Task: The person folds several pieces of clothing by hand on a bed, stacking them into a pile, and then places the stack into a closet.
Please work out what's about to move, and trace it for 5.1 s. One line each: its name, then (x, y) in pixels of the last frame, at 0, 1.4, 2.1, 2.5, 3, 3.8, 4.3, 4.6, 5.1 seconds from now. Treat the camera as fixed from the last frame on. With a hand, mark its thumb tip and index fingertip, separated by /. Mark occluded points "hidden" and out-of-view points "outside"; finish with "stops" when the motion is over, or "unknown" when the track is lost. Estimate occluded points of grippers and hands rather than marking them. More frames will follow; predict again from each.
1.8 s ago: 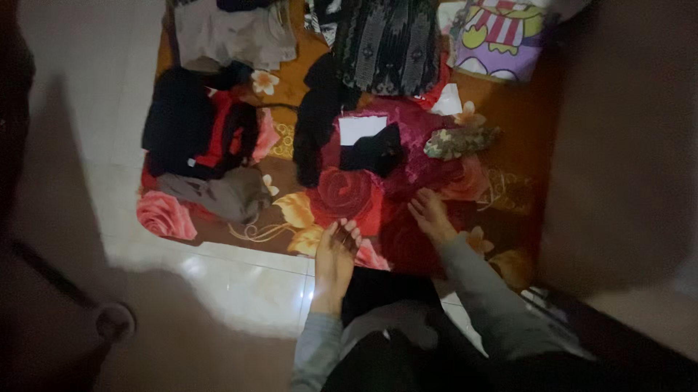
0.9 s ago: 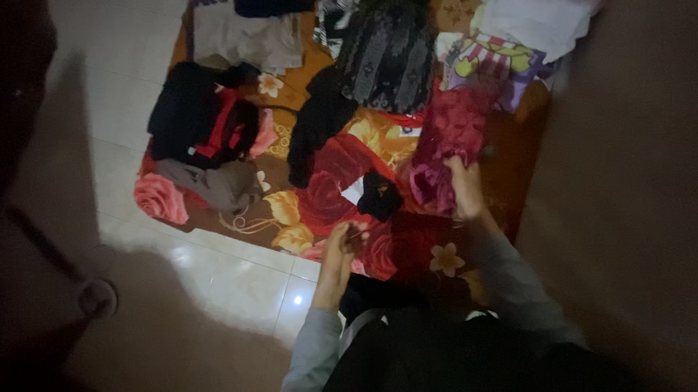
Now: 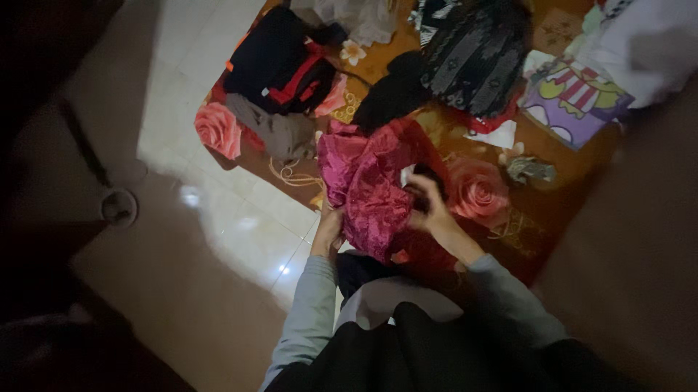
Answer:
magenta satin cloth: (365, 191) (417, 166) (513, 125) (466, 135) (458, 157) stops
white folded cloth: (643, 46) (643, 46) (643, 46) (643, 46) outside outside outside outside outside
left hand: (354, 203)/(333, 170) (409, 174)/(408, 158) (536, 135)/(513, 102) (489, 107)/(477, 105) (527, 49)/(521, 51) (554, 30)/(551, 33) (587, 10)/(583, 15) outside (556, 10)/(566, 16)
right hand: (403, 219)/(415, 181) (467, 170)/(473, 140) (591, 140)/(615, 115) (608, 79)/(618, 69) outside outside outside outside (618, 43)/(621, 53)

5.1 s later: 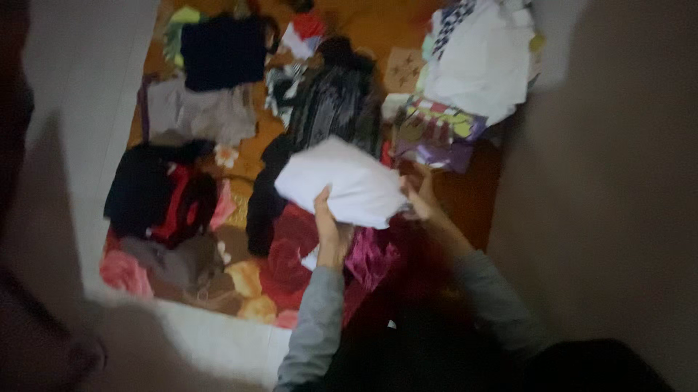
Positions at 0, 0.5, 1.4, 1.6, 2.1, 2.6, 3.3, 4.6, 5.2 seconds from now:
white folded cloth: (344, 183) (377, 217) (380, 229) stops
cream folded garment: (482, 60) (482, 60) outside (451, 2) (354, 151) (281, 227) (299, 296) (313, 275) (344, 223)
left hand: (326, 189)/(344, 177) (353, 231)/(347, 227) (343, 166)/(340, 162) (348, 160)/(350, 158) (330, 164)/(340, 161) (295, 248)/(298, 240) (259, 321)/(275, 299) (301, 292)/(307, 288) (300, 249)/(312, 233)
right hand: (400, 177)/(417, 167) (412, 224)/(418, 208) (442, 57)/(450, 35) (470, 22)/(485, 11) (375, 193)/(362, 184) (354, 216)/(328, 226) (333, 265)/(331, 265) (332, 259)/(321, 215) (356, 231)/(378, 181)

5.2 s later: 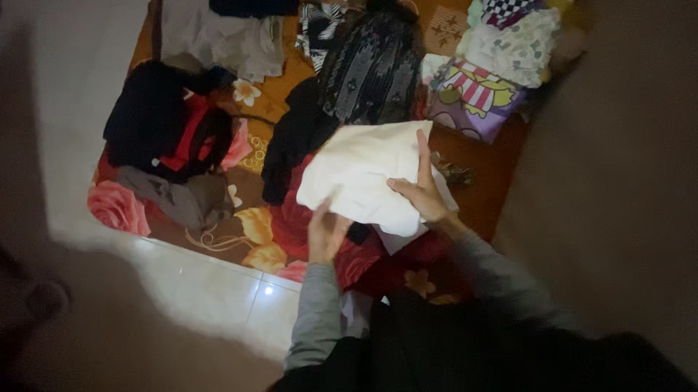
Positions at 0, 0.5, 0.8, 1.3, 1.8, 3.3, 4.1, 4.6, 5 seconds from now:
cream folded garment: (369, 174) (389, 191) (380, 201) stops
leaf-print white cloth: (510, 46) (510, 46) (510, 46) (488, 36) (419, 40) (367, 95) (380, 128) stops
black-and-white checkered cloth: (507, 9) (507, 9) (507, 9) (507, 9) (507, 9) (507, 9) outside outside (396, 20)
stars-and-stripes cloth: hidden hidden hidden hidden hidden hidden outside (355, 62) (412, 60)
long grey-brown sock: hidden hidden hidden hidden outside outside outside (385, 1) (407, 4)
left hand: (317, 196)/(330, 181) (351, 192)/(338, 182) (345, 166)/(333, 156) (368, 126)/(366, 119) (380, 101)/(377, 87) (367, 96)/(357, 78) (356, 100)/(350, 90) (348, 124)/(341, 109) (327, 116)/(345, 113)
right hand: (389, 182)/(419, 129) (396, 239)/(404, 210) (435, 157)/(437, 150) (492, 69)/(504, 62) (430, 52)/(437, 27) outside outside (380, 15)/outside (357, 50)/(354, 44)

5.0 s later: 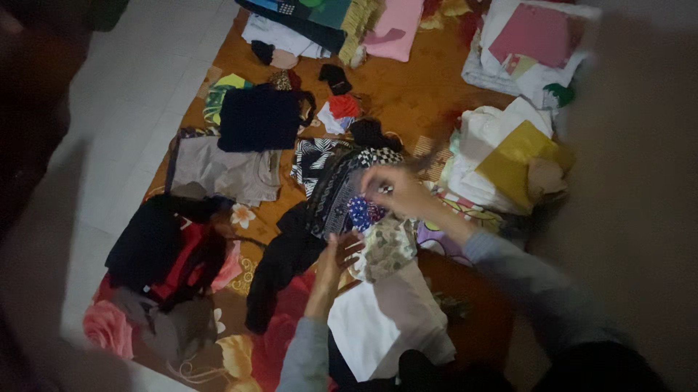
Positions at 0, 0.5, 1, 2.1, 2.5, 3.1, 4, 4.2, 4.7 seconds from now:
long grey-brown sock: (412, 169) (314, 276) (289, 253) (312, 232) stops
small pale pink cloth: (545, 177) (545, 177) (545, 177) (573, 186) (530, 175) (359, 213) (308, 240) stops
flat yellow folded cloth: (521, 163) (521, 163) (521, 163) (521, 163) (521, 163) (521, 163) (472, 151) (401, 180) (321, 213)
thick white folded garment: (489, 136) (489, 136) (489, 136) (489, 136) (489, 136) (489, 136) (489, 136) (489, 136) (510, 142)
left hand: (336, 237)/(355, 234) (274, 253)/(285, 237) (229, 279)/(240, 268) (348, 230)/(359, 225) (382, 227)/(389, 222) (352, 223)/(347, 217) (382, 206)/(387, 198) (394, 199)/(379, 184) (333, 233)/(302, 233)
right hand: (366, 197)/(364, 192) (396, 277)/(392, 272) (368, 250)/(359, 228) (540, 202)/(551, 196) (539, 188)/(541, 185) (430, 210)/(432, 207) (501, 161)/(498, 155) (459, 190)/(462, 178) (514, 179)/(517, 175)

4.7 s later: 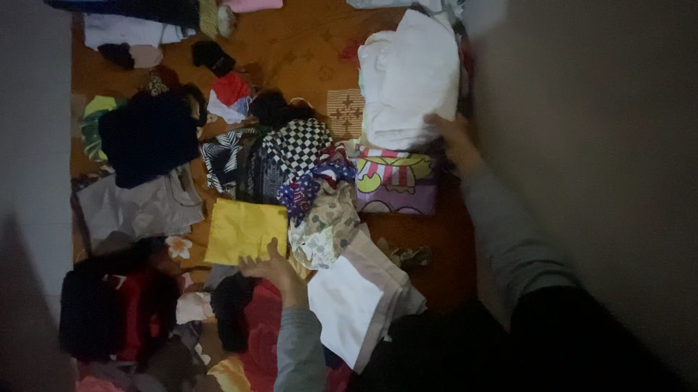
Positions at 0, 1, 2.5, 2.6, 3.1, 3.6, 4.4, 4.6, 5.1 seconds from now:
thick white folded garment: (410, 82) (300, 205) (264, 205) stops
red garment: (350, 50) (350, 50) (314, 214) (314, 214) (322, 216) (319, 215) (293, 219) stops
pastel tie-dye garment: (376, 90) (376, 90) (376, 90) (376, 90) (427, 100) (385, 84) (345, 219) stops
white printed plastic package: hidden hidden (471, 120) (471, 120) (471, 120) (471, 120) (419, 105) (394, 65) (382, 78)
left hand: (273, 243)/(240, 257) (300, 233)/(297, 224) (304, 247)/(294, 236) (308, 247)/(302, 238) (313, 252)/(309, 241) (318, 243)/(325, 245) (329, 242)/(322, 226) (327, 242)/(325, 233) (331, 243)/(327, 229)
right hand: (429, 119)/(433, 112) (365, 201)/(360, 186) (421, 141)/(454, 115) (419, 135)/(455, 113) (416, 154)/(413, 129) (408, 117)/(415, 90) (429, 130)/(444, 125) (424, 85)/(431, 77) (426, 161)/(437, 149)

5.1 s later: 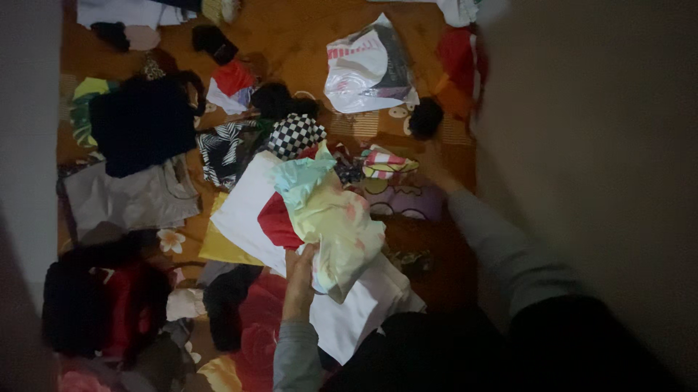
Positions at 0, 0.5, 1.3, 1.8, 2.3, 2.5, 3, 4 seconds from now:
red garment: (278, 221) (277, 217) (275, 218) (282, 237) (209, 346) outside outside outside
pastel tie-dye garment: (330, 221) (330, 215) (329, 215) (332, 235) (275, 329) (241, 376) outside outside
small orange cloth: (453, 96) (453, 96) (439, 89) (426, 129) (417, 216) (406, 222) (333, 313) outside
left hand: (315, 245)/(312, 231) (316, 241)/(316, 229) (315, 244)/(307, 227) (314, 265)/(308, 250) (245, 363)/(258, 343) outside/(205, 391) outside outside
right hand: (411, 160)/(422, 148) (423, 135)/(429, 123) (439, 88)/(453, 73) (435, 129)/(443, 115) (424, 215)/(419, 191) (420, 209)/(433, 189) (348, 293)/(339, 283) outside

